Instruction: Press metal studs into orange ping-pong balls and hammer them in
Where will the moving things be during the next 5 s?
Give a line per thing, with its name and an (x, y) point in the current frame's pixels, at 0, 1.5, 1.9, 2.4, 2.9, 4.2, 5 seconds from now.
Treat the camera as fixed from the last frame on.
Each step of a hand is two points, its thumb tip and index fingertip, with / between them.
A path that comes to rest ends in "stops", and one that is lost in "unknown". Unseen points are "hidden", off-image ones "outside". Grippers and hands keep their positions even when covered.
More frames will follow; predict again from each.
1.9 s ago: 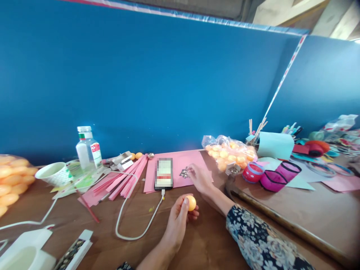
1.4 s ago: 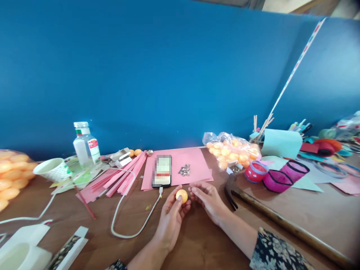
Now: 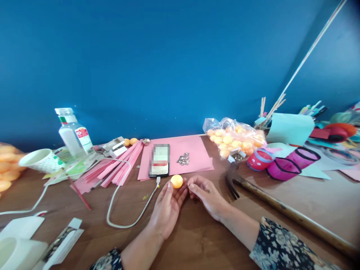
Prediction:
orange ping-pong ball: (177, 181) (181, 184) (180, 184) (180, 184) (181, 185) (178, 187) (177, 189)
left hand: (173, 183)/(178, 176) (178, 188)/(176, 175) (179, 187)/(177, 177) (179, 188)/(177, 177) (180, 188)/(177, 177) (178, 186)/(178, 177) (175, 187)/(176, 179)
right hand: (190, 184)/(190, 187) (188, 187)/(188, 190) (187, 188)/(188, 192) (186, 189)/(188, 192) (187, 190)/(188, 190) (185, 190)/(188, 191) (190, 167)/(189, 166)

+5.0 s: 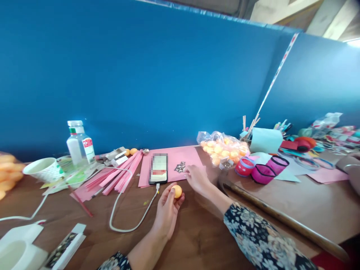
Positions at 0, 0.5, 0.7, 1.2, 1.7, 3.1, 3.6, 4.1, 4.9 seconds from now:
small metal stud: hidden hidden hidden hidden (183, 174) (183, 175) (186, 188) (182, 197) (182, 198)
left hand: (174, 189)/(175, 183) (175, 189)/(175, 184) (174, 189)/(176, 184) (174, 189)/(175, 183) (174, 189)/(176, 183) (181, 190)/(182, 185) (177, 199)/(173, 188) (178, 199)/(174, 187) (181, 203)/(176, 189)
right hand: (187, 173)/(185, 173) (185, 170)/(185, 172) (186, 170)/(185, 172) (184, 172)/(184, 174) (185, 173)/(184, 175) (186, 177)/(182, 177) (187, 190)/(183, 189) (186, 200)/(183, 197) (183, 200)/(180, 197)

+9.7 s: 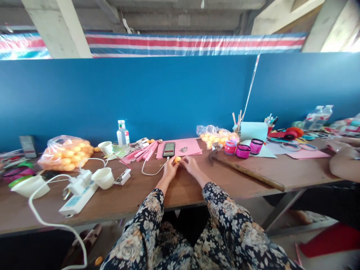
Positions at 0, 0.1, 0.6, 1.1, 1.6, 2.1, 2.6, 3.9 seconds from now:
right hand: (181, 160)/(181, 162) (182, 160)/(181, 161) (181, 161)/(181, 160) (180, 162)/(179, 158) (181, 160)/(179, 158) (181, 160)/(180, 158) (181, 159)/(180, 158) (185, 156)/(184, 155)

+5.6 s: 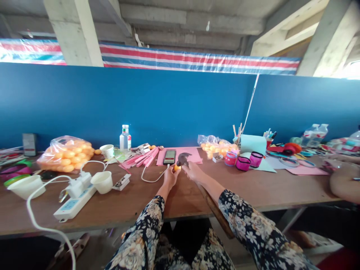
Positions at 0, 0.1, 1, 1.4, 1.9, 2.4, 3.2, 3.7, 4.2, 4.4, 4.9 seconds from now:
claw hammer with wooden handle: (204, 191) (205, 192) (203, 191) (202, 192) (201, 191) (202, 193) (229, 192) (242, 191) (243, 191) (242, 186) (242, 186)

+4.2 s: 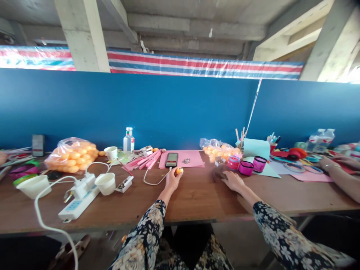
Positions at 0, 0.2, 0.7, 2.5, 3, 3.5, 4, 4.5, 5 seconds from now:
right hand: (223, 179)/(223, 175) (218, 171)/(218, 165) (186, 168)/(187, 166) (188, 158)/(190, 156) (189, 164)/(188, 164) (188, 167)/(186, 167) stops

